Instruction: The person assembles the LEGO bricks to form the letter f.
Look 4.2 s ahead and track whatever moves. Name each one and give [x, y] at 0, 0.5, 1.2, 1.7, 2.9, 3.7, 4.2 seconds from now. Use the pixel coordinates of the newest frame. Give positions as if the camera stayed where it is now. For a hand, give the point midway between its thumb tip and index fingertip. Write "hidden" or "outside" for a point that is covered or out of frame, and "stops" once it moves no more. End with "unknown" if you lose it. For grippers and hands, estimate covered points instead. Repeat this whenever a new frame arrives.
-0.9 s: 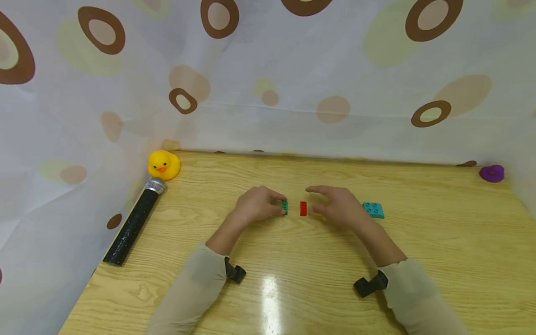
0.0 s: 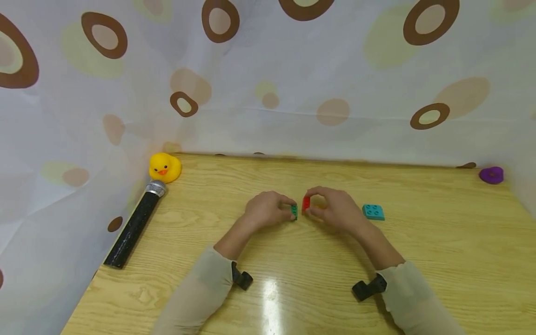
small red LEGO brick: [307, 203] [305, 201] [299, 206] stops
right hand: [312, 202] [309, 200] [304, 205] stops

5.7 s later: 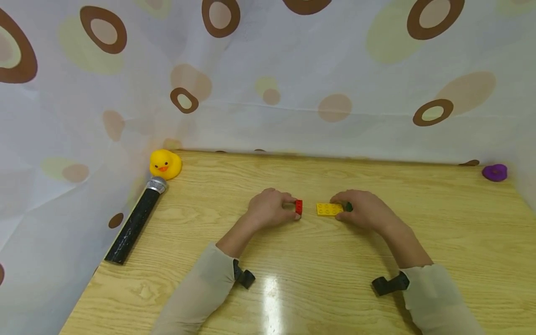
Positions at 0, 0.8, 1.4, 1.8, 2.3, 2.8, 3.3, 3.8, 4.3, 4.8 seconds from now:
flat yellow LEGO plate: [329, 209] [328, 209] [326, 198] [323, 196] [315, 199] [309, 204] [308, 206] stops
right hand: [337, 208] [337, 207] [336, 197] [333, 195] [324, 198] [318, 202] [317, 205] stops

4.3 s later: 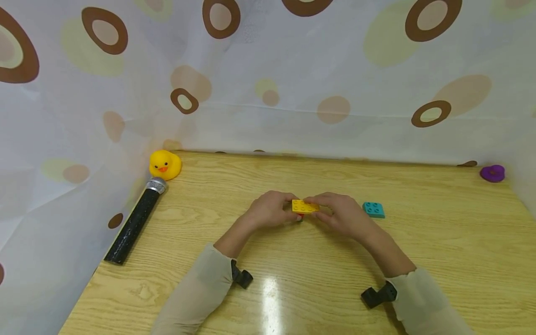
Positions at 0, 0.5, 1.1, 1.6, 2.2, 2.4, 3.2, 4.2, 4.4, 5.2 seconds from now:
small green LEGO brick: [349, 208] [349, 208] [349, 208] [349, 208] [349, 208] [349, 208] [349, 207] [339, 194] [335, 195] [312, 205]
right hand: [314, 206] [313, 206] [313, 206] [317, 203] [352, 198] [353, 203] [351, 204] [343, 191] [340, 193] [316, 203]

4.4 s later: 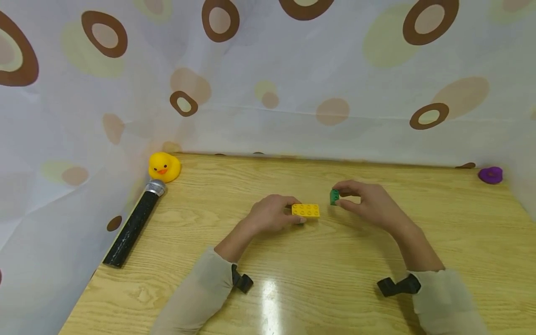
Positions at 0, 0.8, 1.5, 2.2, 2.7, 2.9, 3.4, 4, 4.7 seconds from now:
small green LEGO brick: [334, 197] [311, 208] [306, 209] stops
right hand: [339, 195] [316, 205] [312, 206] stops

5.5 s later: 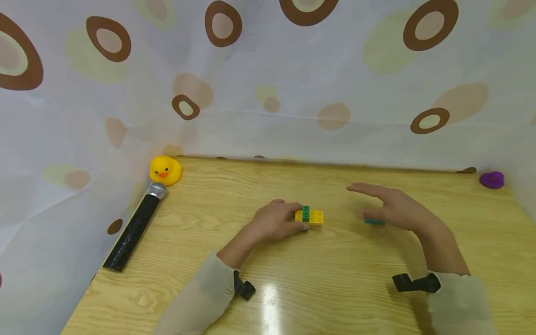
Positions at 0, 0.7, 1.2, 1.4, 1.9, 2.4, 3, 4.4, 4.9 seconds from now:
flat yellow LEGO plate: [312, 217] [313, 217] [313, 216] [313, 216] [313, 217] [310, 219] [300, 217] stops
turquoise curved LEGO brick: [374, 221] [371, 212] [358, 193] [350, 191] [330, 198] [317, 206] [315, 207] stops
right hand: [354, 199] [375, 211] [364, 192] [356, 189] [335, 197] [323, 204] [320, 206] stops

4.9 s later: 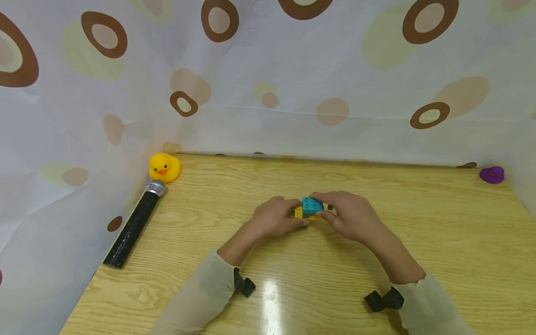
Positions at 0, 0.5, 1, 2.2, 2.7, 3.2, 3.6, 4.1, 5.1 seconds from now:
flat yellow LEGO plate: [299, 213] [299, 213] [299, 213] [299, 213] [300, 211] [310, 204] [312, 197] [313, 197] [310, 201]
small green LEGO brick: hidden hidden hidden [306, 215] [308, 208] [310, 201] [310, 191] [310, 191] [308, 197]
turquoise curved LEGO brick: [312, 206] [313, 206] [314, 206] [312, 205] [312, 203] [316, 191] [317, 182] [317, 182] [315, 192]
left hand: [309, 211] [309, 210] [309, 210] [310, 211] [311, 210] [316, 197] [314, 186] [313, 187] [309, 193]
right hand: [318, 204] [318, 205] [319, 205] [317, 204] [318, 200] [323, 187] [326, 182] [327, 184] [324, 193]

